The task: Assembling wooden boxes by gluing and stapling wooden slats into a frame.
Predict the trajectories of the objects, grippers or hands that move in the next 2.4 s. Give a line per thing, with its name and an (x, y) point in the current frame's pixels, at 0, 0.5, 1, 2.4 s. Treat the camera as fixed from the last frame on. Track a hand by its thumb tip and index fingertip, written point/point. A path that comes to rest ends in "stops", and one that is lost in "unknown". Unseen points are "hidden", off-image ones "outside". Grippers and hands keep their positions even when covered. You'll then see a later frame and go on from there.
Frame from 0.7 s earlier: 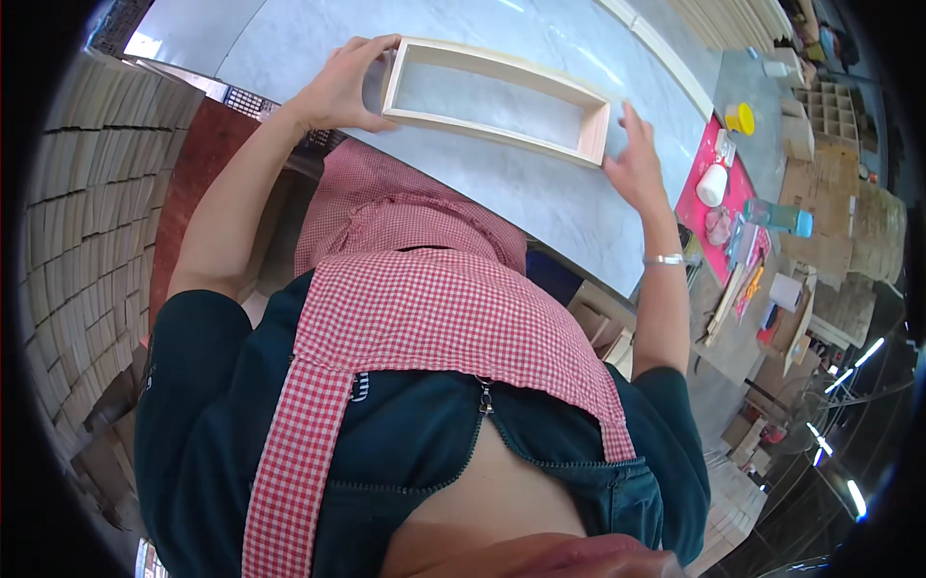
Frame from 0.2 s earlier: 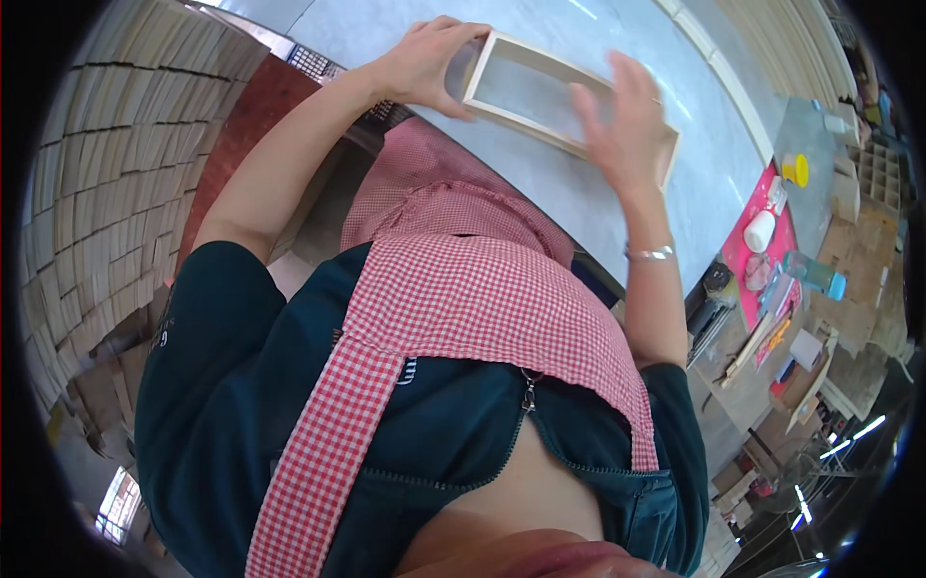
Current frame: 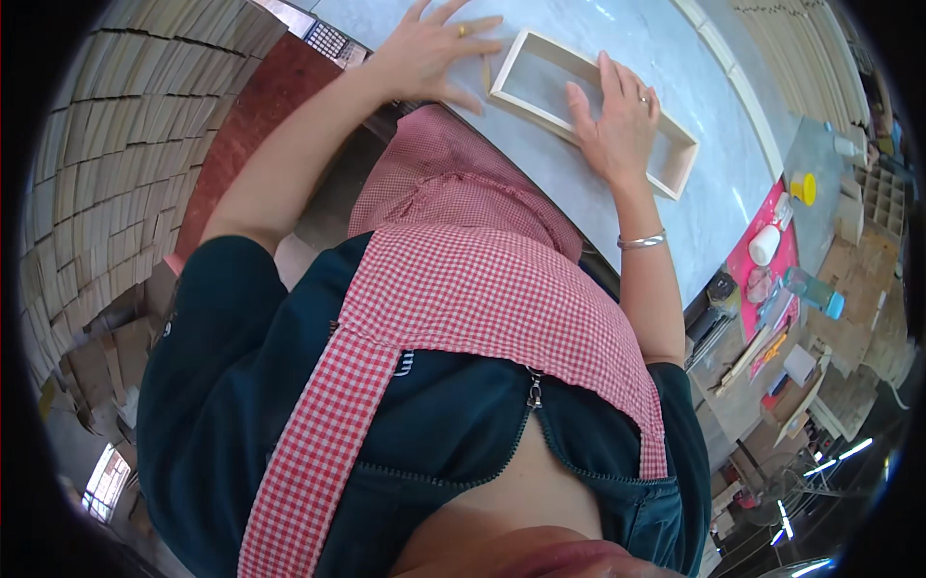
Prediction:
left hand: (481, 98)/(504, 46) (486, 92)/(485, 88) (486, 84)/(487, 76) (486, 78)/(484, 49)
right hand: (572, 91)/(603, 59) (570, 86)/(597, 56) (686, 188)/(689, 178) (778, 244)/(778, 247)

